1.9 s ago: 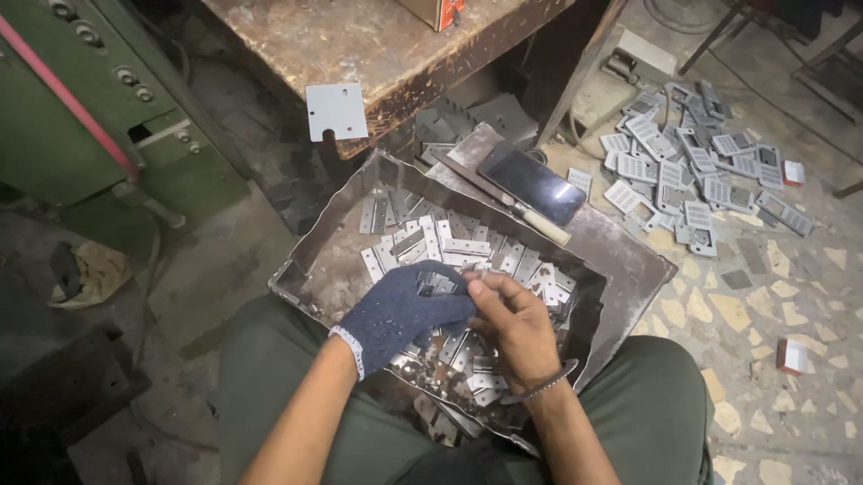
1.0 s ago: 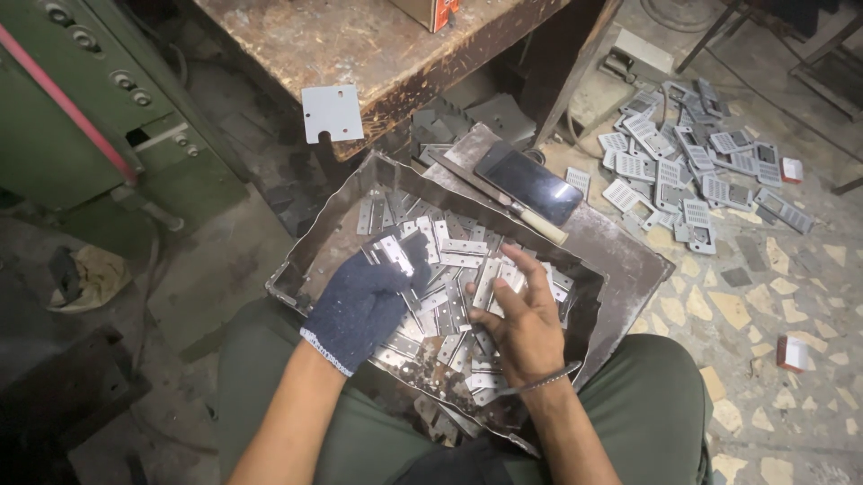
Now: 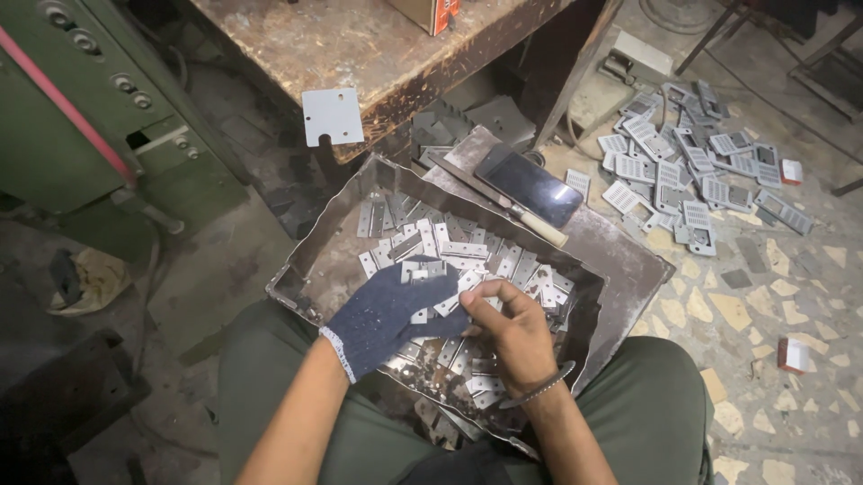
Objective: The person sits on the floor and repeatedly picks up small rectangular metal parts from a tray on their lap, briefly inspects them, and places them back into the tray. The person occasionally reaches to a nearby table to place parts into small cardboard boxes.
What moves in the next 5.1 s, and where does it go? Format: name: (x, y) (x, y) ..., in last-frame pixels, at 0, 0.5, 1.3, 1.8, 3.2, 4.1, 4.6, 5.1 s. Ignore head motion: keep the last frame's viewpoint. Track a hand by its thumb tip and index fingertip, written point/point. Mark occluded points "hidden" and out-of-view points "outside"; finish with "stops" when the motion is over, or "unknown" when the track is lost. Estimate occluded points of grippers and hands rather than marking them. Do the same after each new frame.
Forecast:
small steel hinge: (460, 290) (469, 280) (468, 280) (483, 285) (468, 278) (488, 287) hidden hidden
left hand: (434, 317)/(449, 279) (450, 307)/(469, 297) (460, 298)/(470, 297) (416, 324)/(456, 324) (457, 295)/(459, 299) (433, 306)/(445, 281) (421, 313)/(453, 276) (445, 313)/(468, 290)
right hand: (468, 299)/(475, 300) (477, 291)/(473, 286) (473, 291)/(472, 290) (500, 279)/(486, 280) (472, 290)/(465, 292) (489, 288)/(494, 261) (474, 295)/(474, 286) (470, 299)/(471, 287)

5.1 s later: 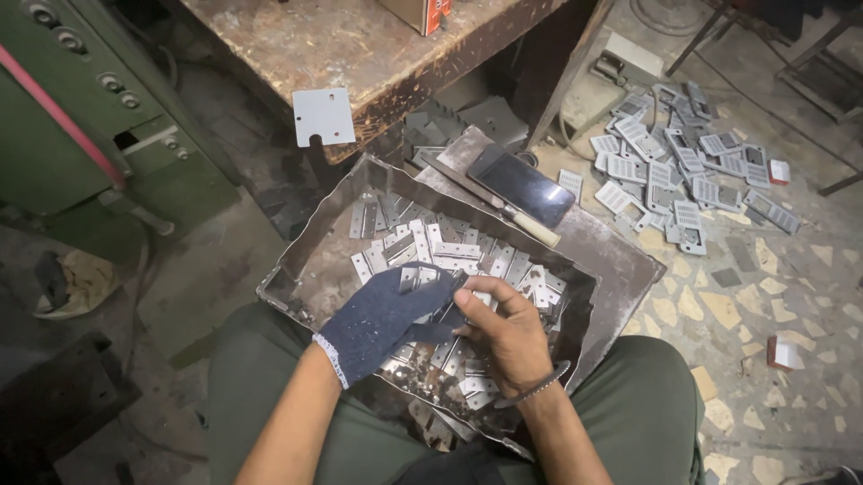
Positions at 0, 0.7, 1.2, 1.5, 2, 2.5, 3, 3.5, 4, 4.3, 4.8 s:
stack of small metal hinges: (417, 279) (424, 282) (425, 272) (424, 273) (425, 276) (423, 281) (431, 286) (427, 278) (426, 276) (426, 278) (433, 292)
small steel hinge: (456, 290) (467, 295) (481, 291) hidden hidden hidden hidden hidden hidden hidden hidden
left hand: (439, 313)/(462, 290) (429, 318)/(447, 301) (432, 289)/(446, 284) (435, 297)/(444, 296) (438, 315)/(456, 299) (451, 300)/(457, 288) (453, 306)/(454, 294) (445, 289)/(449, 293) (444, 288)/(448, 290) (442, 288)/(448, 285) (459, 323)/(456, 268)
right hand: (464, 299)/(465, 287) (481, 292)/(474, 293) (476, 293)/(489, 261) (470, 296)/(464, 284) (469, 291)/(466, 287) (467, 290)/(461, 285) (469, 297)/(463, 289) (470, 290)/(459, 291) (481, 283)/(463, 286) (484, 281)/(466, 285) (493, 277)/(477, 287)

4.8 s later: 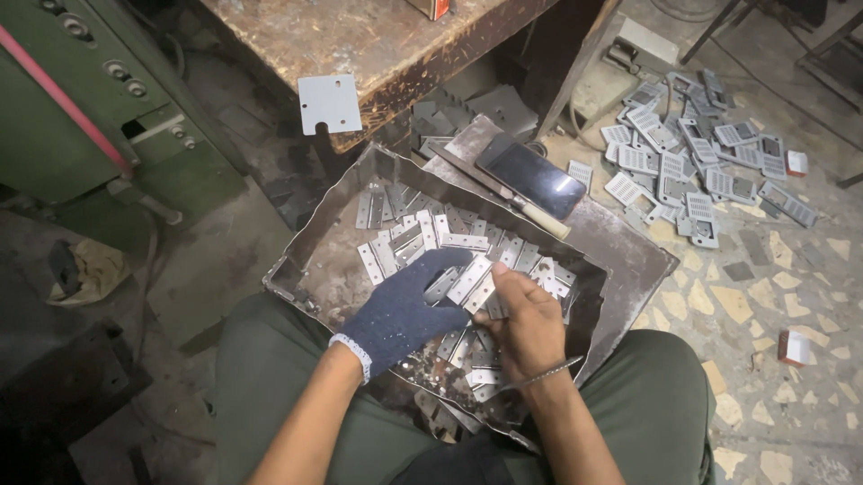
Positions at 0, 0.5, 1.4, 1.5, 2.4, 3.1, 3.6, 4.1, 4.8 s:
stack of small metal hinges: (440, 284) (443, 285) hidden hidden (345, 238) (348, 238) hidden hidden hidden
small steel hinge: hidden hidden hidden hidden hidden hidden (435, 242) (457, 261) (459, 270)
left hand: (466, 316)/(464, 260) (463, 295)/(464, 266) (449, 284)/(460, 286) (449, 290)/(450, 303) (342, 235)/(331, 216) (356, 242)/(340, 213) (418, 255)/(419, 242) (439, 276)/(452, 271) (445, 281)/(445, 265)
right hand: (500, 269)/(484, 279) (509, 266)/(493, 279) (501, 272)/(487, 274) (494, 273)/(485, 276) (385, 220)/(389, 227) (414, 213)/(406, 208) (458, 254)/(448, 245) (465, 267)/(463, 243) (463, 276)/(460, 249)

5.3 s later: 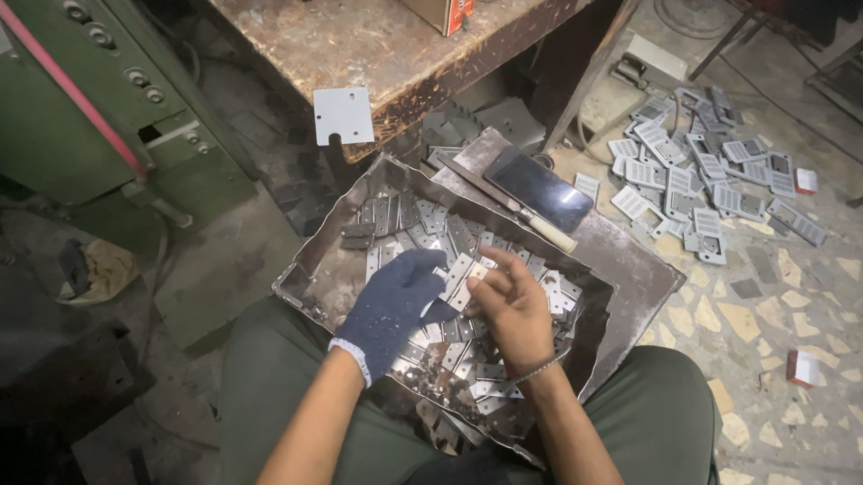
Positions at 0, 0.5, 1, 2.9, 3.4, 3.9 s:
small orange cardboard box: hidden hidden hidden outside outside (421, 11)
left hand: (442, 279)/(448, 262) (434, 278)/(445, 263) (453, 286)/(460, 274) outside outside (428, 49)/outside
right hand: (471, 282)/(477, 252) (489, 271)/(478, 265) (471, 281)/(468, 275) unknown

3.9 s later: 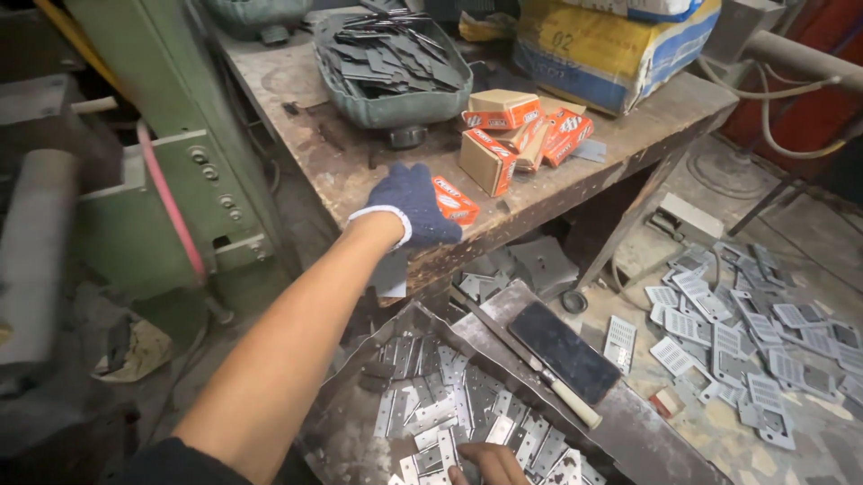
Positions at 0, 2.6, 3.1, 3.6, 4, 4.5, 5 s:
small orange cardboard box: (452, 203) (430, 221) stops
stack of small metal hinges: hidden (427, 154) (423, 415) (426, 449) (431, 441) (428, 433) (428, 428)
small steel hinge: hidden hidden (456, 410) (467, 435) (467, 435) (468, 429) (477, 440)
left hand: (454, 234)/(417, 179) (436, 178)/(418, 163) (433, 404)/(438, 396) (433, 437)/(453, 438) (457, 457)/(468, 448) (461, 451)/(464, 439) (453, 446)/(458, 441)

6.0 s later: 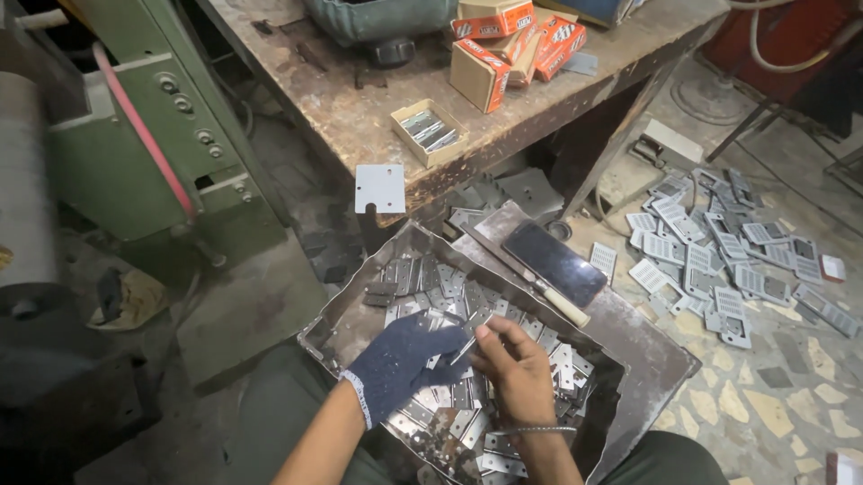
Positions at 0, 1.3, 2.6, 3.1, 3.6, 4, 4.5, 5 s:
small steel hinge: (469, 337) (469, 358) (502, 325) hidden hidden hidden hidden hidden
left hand: (451, 334)/(456, 329) (470, 344)/(471, 358) (440, 360)/(458, 332) (449, 357)/(462, 344) (474, 342)/(469, 331) (474, 347)/(465, 328) stops
right hand: (484, 331)/(479, 323) (491, 325)/(481, 323) (520, 321)/(519, 321) (490, 330)/(480, 323) (476, 337)/(472, 328) (477, 337)/(471, 330) (477, 340)/(471, 328) (481, 343)/(473, 335)

